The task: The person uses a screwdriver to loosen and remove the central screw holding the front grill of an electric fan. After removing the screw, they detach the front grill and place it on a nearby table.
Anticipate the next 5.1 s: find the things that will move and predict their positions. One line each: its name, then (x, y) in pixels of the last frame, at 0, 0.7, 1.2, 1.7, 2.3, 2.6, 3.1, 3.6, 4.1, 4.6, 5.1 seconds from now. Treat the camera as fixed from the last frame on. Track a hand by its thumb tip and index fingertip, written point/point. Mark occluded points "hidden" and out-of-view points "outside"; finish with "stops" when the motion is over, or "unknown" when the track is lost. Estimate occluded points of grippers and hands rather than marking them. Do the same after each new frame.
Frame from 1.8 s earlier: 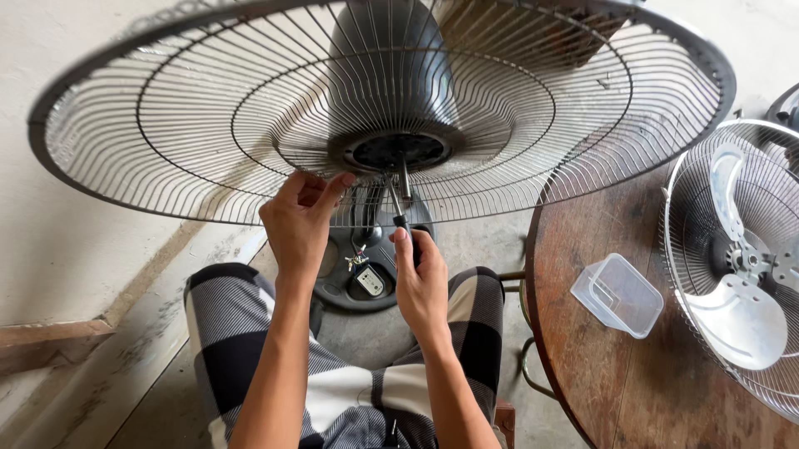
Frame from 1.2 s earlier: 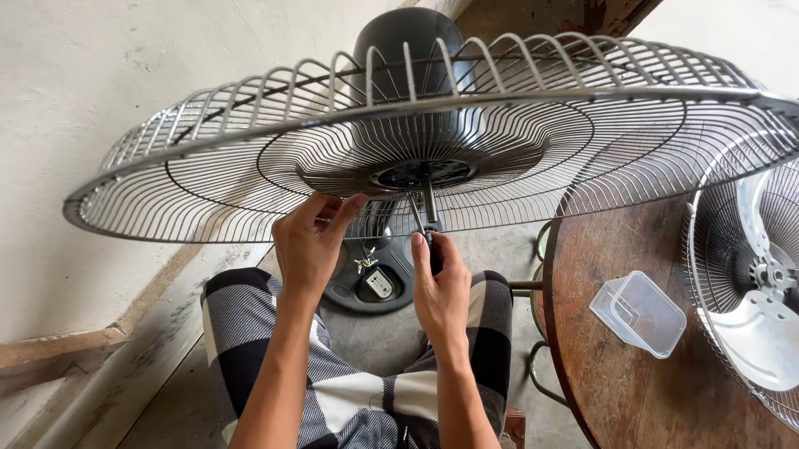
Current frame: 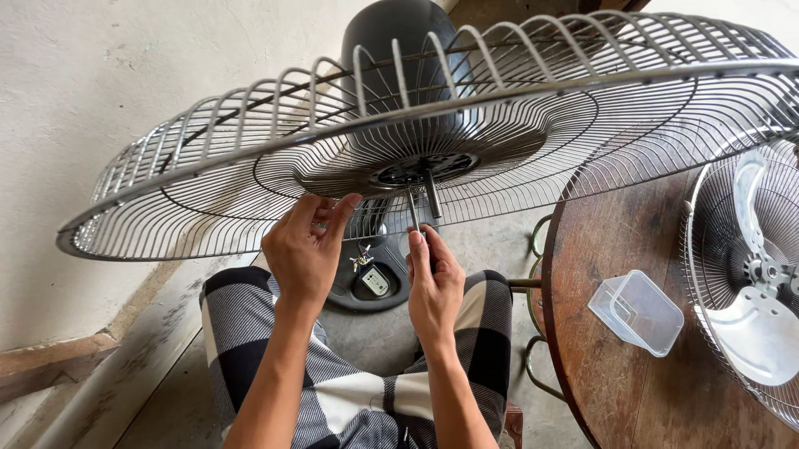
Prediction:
left hand: (356, 204)/(332, 216) (354, 205)/(332, 216) (353, 206)/(332, 218) (356, 209)/(331, 215) (371, 217)/(356, 224) (396, 218)/(408, 213) (414, 248)/(416, 234) (407, 241)/(414, 233) (409, 242)/(415, 231) (409, 243)/(421, 230) (411, 240)/(415, 233)
right hand: (418, 238)/(408, 228) (425, 235)/(406, 237) (430, 234)/(407, 240) (432, 234)/(408, 241) (429, 234)/(402, 242) (433, 238)/(417, 254) (429, 240)/(407, 226) (423, 252)/(406, 268) (426, 253)/(408, 267) (431, 251)/(414, 269) (429, 251)/(398, 268)

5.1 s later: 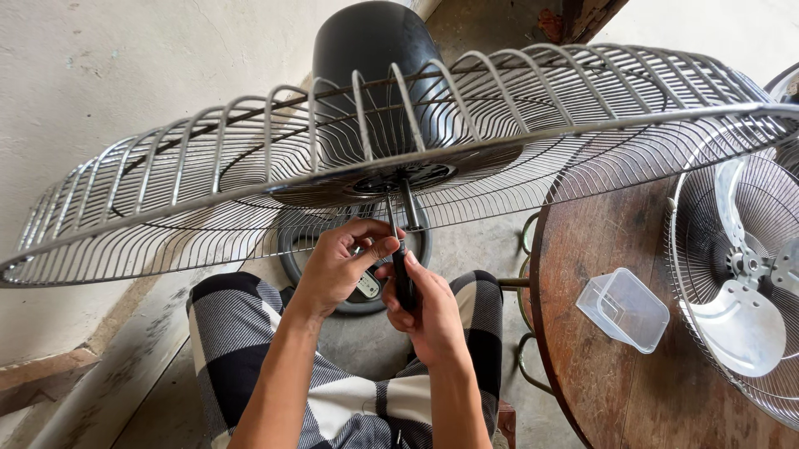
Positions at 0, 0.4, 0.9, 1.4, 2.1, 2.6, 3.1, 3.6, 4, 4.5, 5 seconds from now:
right hand: (414, 255)/(384, 272) (395, 283)/(393, 278) (410, 278)/(387, 277) (396, 292)/(395, 287) (408, 289)/(395, 285) (414, 286)/(390, 291) (400, 296)/(400, 289) (413, 289)/(397, 289) (418, 286)/(394, 292) (420, 284)/(400, 292) (409, 291)/(399, 286)

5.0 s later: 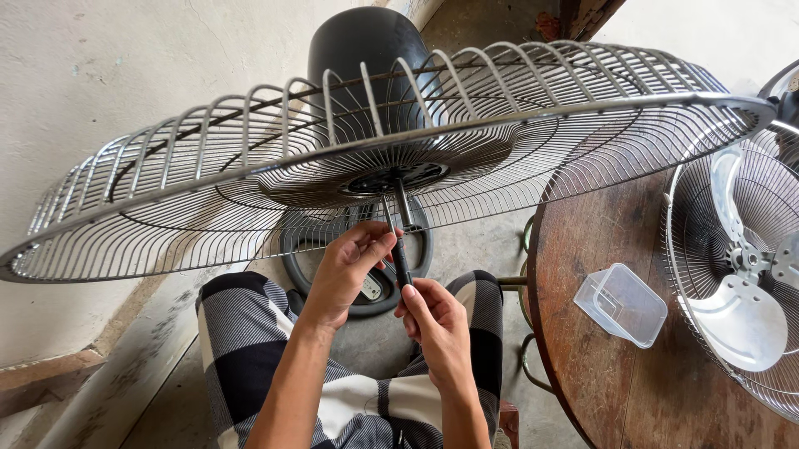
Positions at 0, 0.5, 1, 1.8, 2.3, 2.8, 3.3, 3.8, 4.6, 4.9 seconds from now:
left hand: (391, 240)/(397, 234) (392, 245)/(400, 234) (394, 245)/(396, 234) (401, 243)/(394, 236) (391, 243)/(400, 235) (398, 241)/(397, 235) (355, 203)/(352, 206) stops
right hand: (408, 289)/(398, 284) (414, 284)/(390, 287) (415, 283)/(387, 288) (406, 284)/(384, 283) (414, 280)/(384, 291) (399, 288)/(394, 283) (407, 284)/(393, 281) (405, 284)/(386, 281) (412, 279)/(385, 294) (414, 277)/(395, 295)

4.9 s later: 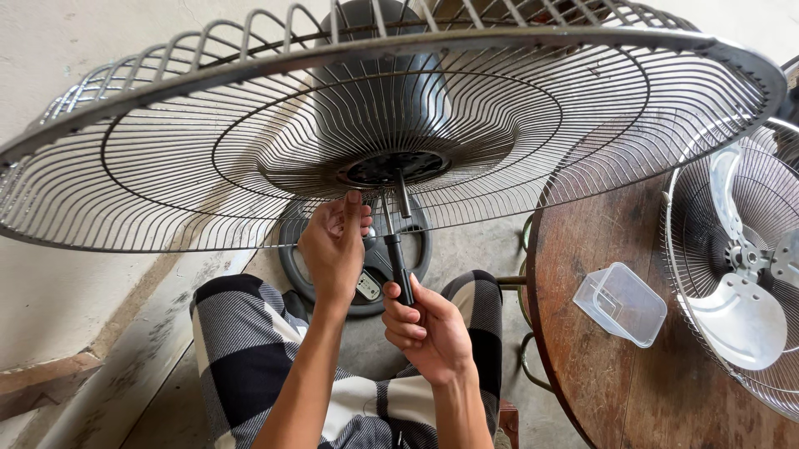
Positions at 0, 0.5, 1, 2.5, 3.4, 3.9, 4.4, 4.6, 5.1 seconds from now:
left hand: (357, 196)/(358, 206) (360, 196)/(357, 207) (361, 197)/(362, 210) (376, 223)/(385, 224) (395, 237)/(394, 234) (380, 242)/(397, 235) (386, 244)/(390, 234) (389, 245)/(390, 235) (397, 245)/(389, 239)
right hand: (417, 275)/(398, 293) (407, 264)/(390, 265) (411, 265)/(389, 279) (420, 259)/(401, 281) (392, 286)/(388, 287) (402, 279)/(377, 285) (387, 292)/(380, 288) (383, 295)/(388, 285) (398, 285)/(382, 285)

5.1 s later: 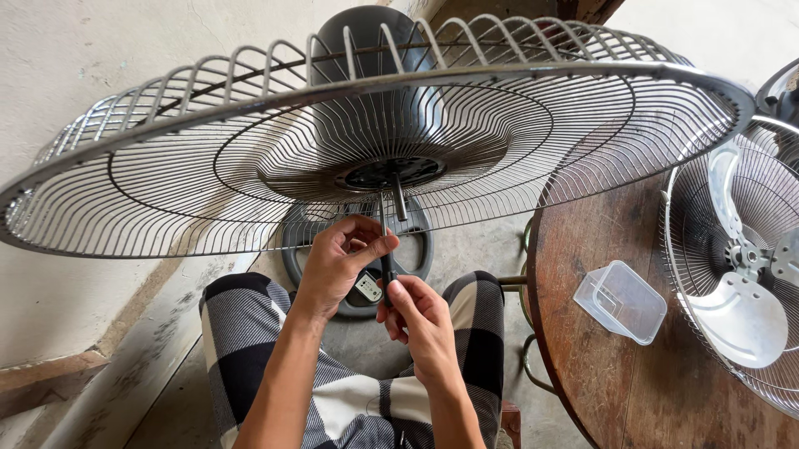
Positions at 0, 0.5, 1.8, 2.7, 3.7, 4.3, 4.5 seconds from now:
black-handled screwdriver: (386, 251) (390, 252) (390, 251) (387, 250) (399, 246) stops
left hand: (394, 244)/(387, 239) (382, 243)/(399, 236) (383, 243)/(392, 231) (380, 243)/(392, 234) (368, 202)/(366, 199) (362, 200)/(366, 210) (363, 200)/(366, 211)
right hand: (396, 284)/(380, 285) (409, 276)/(380, 287) (410, 280)/(380, 301) (399, 288)/(386, 307) (401, 266)/(389, 268) (398, 260)/(401, 254) (400, 260)/(403, 255)

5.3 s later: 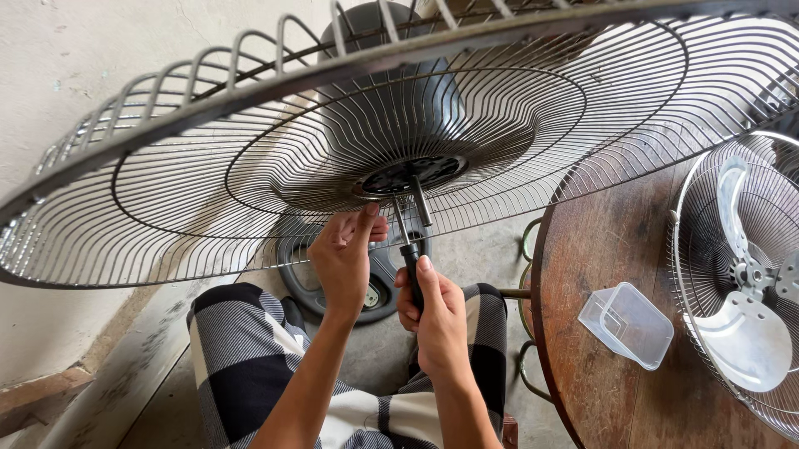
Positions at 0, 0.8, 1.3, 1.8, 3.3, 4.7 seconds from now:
right hand: (427, 260)/(399, 284) (409, 255)/(394, 258) (415, 256)/(395, 265) (422, 256)/(398, 267) (416, 246)/(398, 249) (428, 237)/(400, 253)

